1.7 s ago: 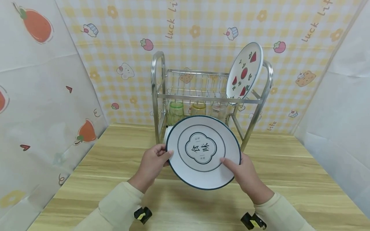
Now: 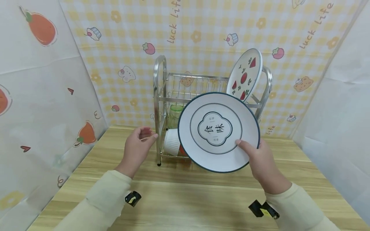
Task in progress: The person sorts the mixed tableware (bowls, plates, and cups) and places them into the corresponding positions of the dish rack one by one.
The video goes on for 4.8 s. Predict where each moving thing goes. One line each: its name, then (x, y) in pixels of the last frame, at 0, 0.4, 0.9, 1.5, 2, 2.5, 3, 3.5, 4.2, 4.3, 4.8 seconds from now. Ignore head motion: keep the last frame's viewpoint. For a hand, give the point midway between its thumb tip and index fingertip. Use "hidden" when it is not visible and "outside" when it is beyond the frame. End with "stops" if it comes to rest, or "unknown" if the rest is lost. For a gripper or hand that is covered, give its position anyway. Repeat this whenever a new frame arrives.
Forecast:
white plate with blue rim and Chinese characters: (218, 132) (224, 111) (233, 85) (239, 63) (240, 57) (236, 58) (229, 63) (224, 68) (224, 73) stops
left hand: (151, 133) (149, 127) (151, 123) (154, 120) (157, 120) (157, 120) (158, 122) stops
right hand: (236, 135) (242, 114) (250, 91) (254, 74) (253, 67) (246, 68) (239, 69) (231, 74) (230, 79) stops

